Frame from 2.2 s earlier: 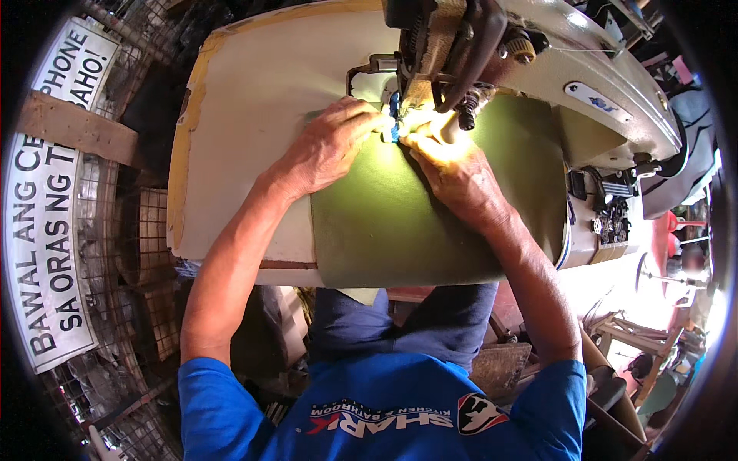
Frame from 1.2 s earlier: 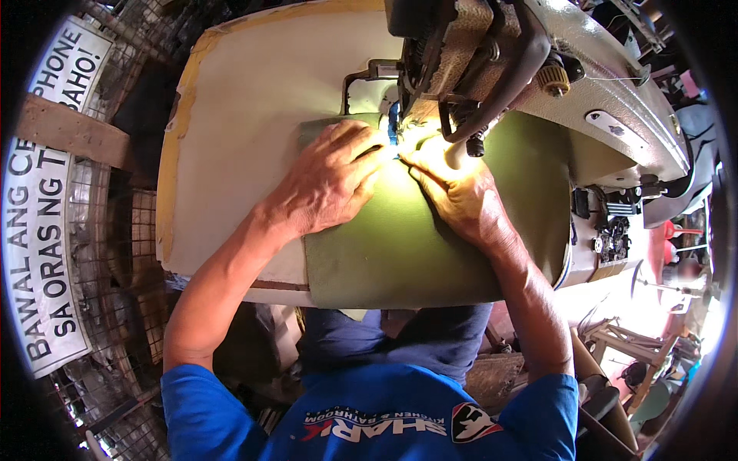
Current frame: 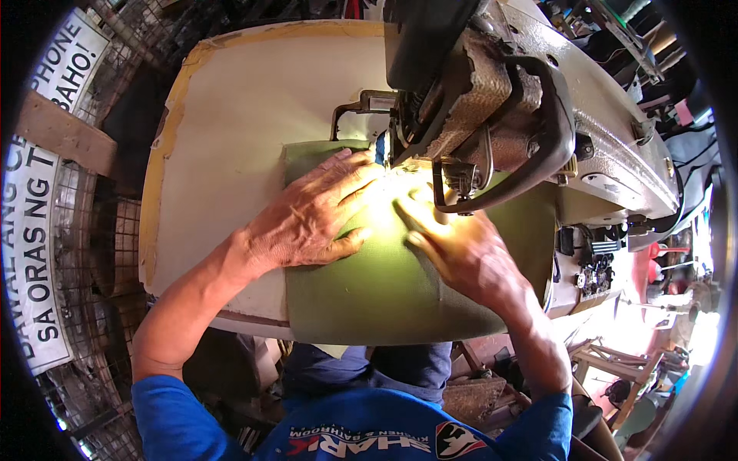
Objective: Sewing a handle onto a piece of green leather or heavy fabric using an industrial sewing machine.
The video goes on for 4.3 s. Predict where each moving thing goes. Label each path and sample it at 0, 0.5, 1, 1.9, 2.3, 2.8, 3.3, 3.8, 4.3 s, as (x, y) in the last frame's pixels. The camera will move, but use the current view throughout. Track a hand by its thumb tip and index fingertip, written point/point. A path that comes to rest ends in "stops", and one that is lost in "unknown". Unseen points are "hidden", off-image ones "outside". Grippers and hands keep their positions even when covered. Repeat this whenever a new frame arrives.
green fabric panel: (413, 256) (410, 254) (410, 254) (409, 256) (424, 252) (432, 247) (442, 239) (407, 221) (398, 215)
blue and white striped strap: (381, 150) (374, 145) (376, 143) (374, 141) (386, 139) (367, 145) (348, 151) (358, 179) (368, 185)
black sewing machine handwheel: (677, 196) (676, 174) (674, 173) (672, 193) (677, 202) (671, 208) stops
left hand: (364, 229)/(382, 187) (361, 224)/(375, 188) (359, 223)/(375, 183) (358, 226)/(374, 176) (362, 213)/(385, 173) (352, 206)/(368, 164) (399, 235)/(381, 187) (348, 193)/(360, 175) (356, 199)/(364, 182)
right hand: (426, 241)/(418, 214) (676, 141)/(674, 130) (663, 149)/(657, 129) (671, 167)/(668, 157) (667, 221)/(663, 211) (488, 319)/(489, 304) (519, 184)/(511, 150) (441, 225)/(447, 192) (399, 233)/(391, 200)

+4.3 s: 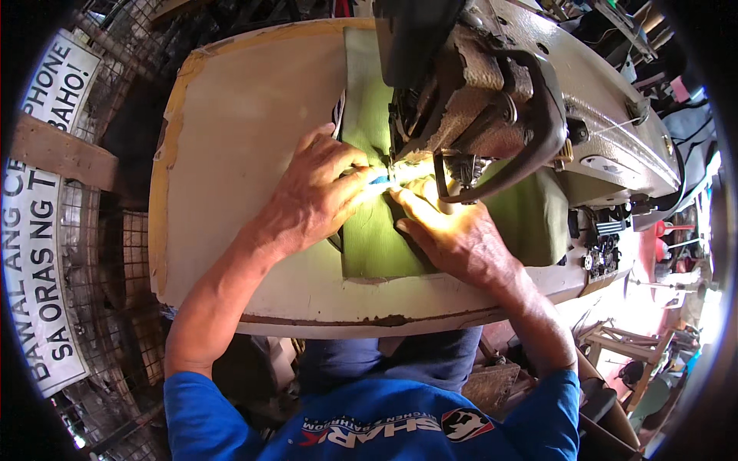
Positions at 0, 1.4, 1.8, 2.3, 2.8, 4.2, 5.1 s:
green fabric panel: (409, 207) (419, 204) (422, 201) (421, 202) (420, 200) (326, 145) (333, 136)
blue and white striped strap: (378, 179) (334, 123) (332, 121) (333, 122) (337, 121) (369, 220) (376, 213)
black sewing machine handwheel: (676, 190) (676, 190) (675, 166) (680, 167) (683, 177) (674, 201) (674, 201)
left hand: (367, 193)/(373, 176) (372, 218)/(379, 180) (377, 212)/(381, 175) (375, 214)/(386, 169) (369, 207)/(381, 166) (361, 209)/(385, 191) (364, 196)/(388, 181)
right hand: (411, 225)/(402, 192) (611, 268)/(613, 230) (670, 129)/(669, 112) (675, 146)/(671, 121) (682, 186)/(682, 170) (427, 199)/(429, 177) (452, 196)/(450, 156)

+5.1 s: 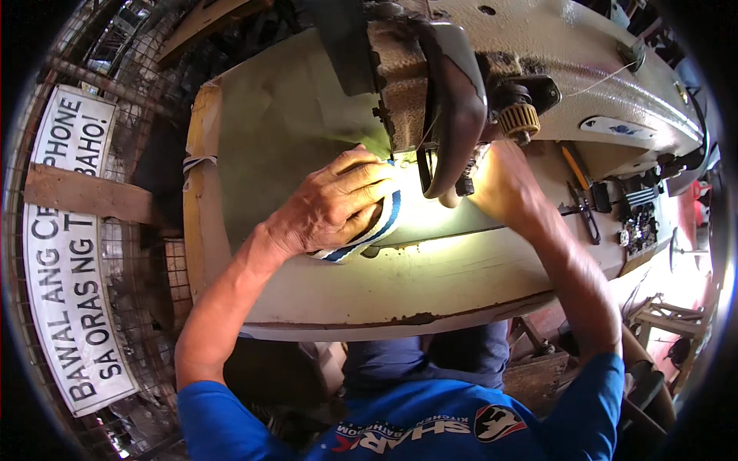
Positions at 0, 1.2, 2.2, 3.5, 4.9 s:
green fabric panel: (334, 150) (315, 148) (308, 243) (329, 226) (319, 240)
blue and white striped strap: (387, 217) (382, 215) (491, 308) (421, 172) (515, 226)
black sewing machine handwheel: (696, 156) (692, 123) (703, 143) stops
left hand: (374, 201)/(394, 183) (368, 209)/(380, 184) (353, 321)/(321, 282) (382, 219)/(392, 193) (378, 197)/(387, 173)
right hand: (463, 188)/(454, 148) (673, 109)/(667, 88) (492, 237)/(510, 219) (458, 203)/(459, 196) (619, 212)/(619, 198)

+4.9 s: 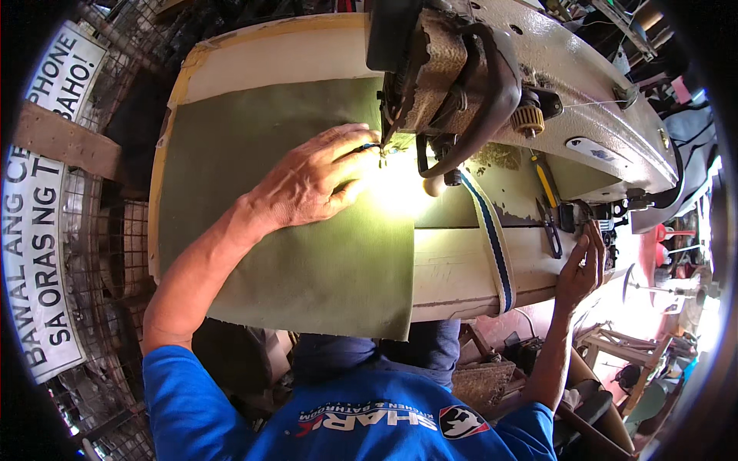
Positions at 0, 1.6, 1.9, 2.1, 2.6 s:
green fabric panel: (294, 213) (295, 172) (312, 159) (302, 160) (298, 163)
blue and white striped strap: (490, 230) (471, 232) (481, 236) (475, 233) (471, 232)
black sewing machine handwheel: (675, 179) (668, 154) (692, 174) (681, 169) (680, 171)
left hand: (360, 180)/(374, 158) (365, 107)/(375, 90) (377, 94)/(389, 79) (371, 95)/(381, 81) (369, 94)/(378, 79)
right hand: (588, 238)/(589, 224) (655, 112)/(648, 114) (685, 141)/(679, 139) (668, 135)/(662, 131) (678, 160)/(676, 135)

